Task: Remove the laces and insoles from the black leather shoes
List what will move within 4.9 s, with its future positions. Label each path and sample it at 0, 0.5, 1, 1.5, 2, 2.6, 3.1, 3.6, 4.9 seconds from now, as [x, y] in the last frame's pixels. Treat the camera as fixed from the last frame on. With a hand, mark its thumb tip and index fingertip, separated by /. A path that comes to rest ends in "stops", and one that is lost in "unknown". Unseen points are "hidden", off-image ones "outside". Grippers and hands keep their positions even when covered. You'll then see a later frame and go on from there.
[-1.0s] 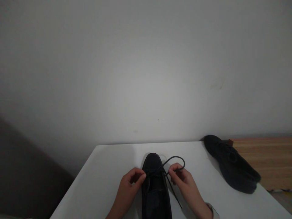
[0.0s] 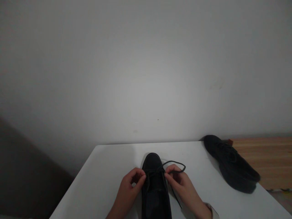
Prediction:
black shoelace: [165, 170] [165, 169] [164, 170] [163, 171] [160, 170] [158, 169] [159, 169] [159, 170] [156, 169]
left hand: [146, 175]/[145, 179] [144, 175]/[143, 180] [144, 173]/[142, 178] [143, 173]/[141, 178] [141, 171]/[140, 173] [140, 168]/[137, 171] [146, 175]/[144, 176] [144, 176]/[145, 178] [129, 164]/[125, 165]
right hand: [165, 171]/[166, 175] [173, 164]/[173, 170] [170, 167]/[170, 177] [172, 166]/[174, 180] stops

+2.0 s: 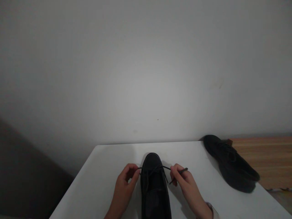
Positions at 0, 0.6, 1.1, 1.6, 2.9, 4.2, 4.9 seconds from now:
left hand: [141, 170]/[139, 173] [139, 168]/[137, 170] [145, 175]/[144, 176] [144, 176]/[145, 177] [128, 164]/[125, 165] [143, 173]/[148, 166] [148, 182]/[152, 179]
right hand: [171, 165]/[174, 180] [170, 166]/[174, 180] [170, 166]/[173, 179] [170, 166]/[172, 179] [170, 167]/[172, 179] [179, 187]/[172, 201] [166, 175]/[161, 166]

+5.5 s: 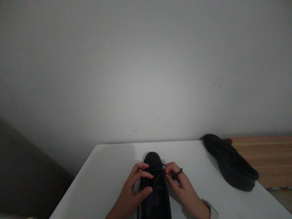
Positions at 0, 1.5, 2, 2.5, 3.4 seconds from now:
black shoelace: [166, 172] [169, 166] [172, 168] [175, 166] [163, 169]
left hand: [151, 188]/[153, 180] [150, 188]/[151, 176] [148, 187]/[148, 169] [146, 185]/[146, 168] [142, 171]/[144, 174]
right hand: [166, 172]/[166, 177] [177, 164]/[180, 169] [193, 156]/[194, 159] [203, 159]/[204, 162] [169, 167]/[172, 170]

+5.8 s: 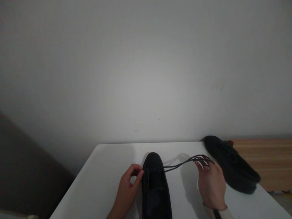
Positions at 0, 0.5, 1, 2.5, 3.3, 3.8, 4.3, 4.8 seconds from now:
black leather shoe: [156, 187] [156, 187] [156, 187] [156, 187] [156, 187] [156, 190] [156, 190] [155, 194]
black shoelace: hidden [166, 169] [167, 170] [78, 213] outside stops
left hand: [144, 170]/[143, 174] [145, 172]/[146, 174] [145, 172]/[146, 174] [79, 218]/[83, 203] outside outside unknown

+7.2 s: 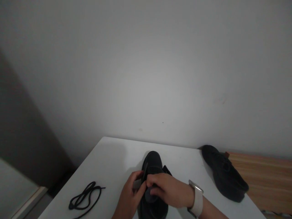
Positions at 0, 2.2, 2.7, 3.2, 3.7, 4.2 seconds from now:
black leather shoe: [153, 184] [152, 190] [155, 186] [139, 187] [90, 156] [91, 155]
dark gray insole: [152, 195] hidden [85, 197] stops
right hand: [152, 194]/[150, 192] [170, 193]/[165, 183] [173, 178]/[169, 174] [171, 179]/[167, 184] [166, 181]/[164, 187] [166, 180]/[164, 187]

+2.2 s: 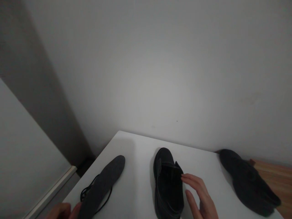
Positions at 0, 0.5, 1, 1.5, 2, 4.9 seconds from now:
black leather shoe: [168, 183] [170, 181] [156, 177] [112, 145] [112, 144] [116, 143]
black shoelace: [248, 170] [248, 170] [248, 170] [248, 170] [248, 170] [171, 185]
right hand: [186, 188]/[181, 179] [188, 176]/[183, 172] [186, 177]/[182, 181] [181, 177]/[178, 183] [181, 177]/[178, 183] [184, 192]/[182, 194]

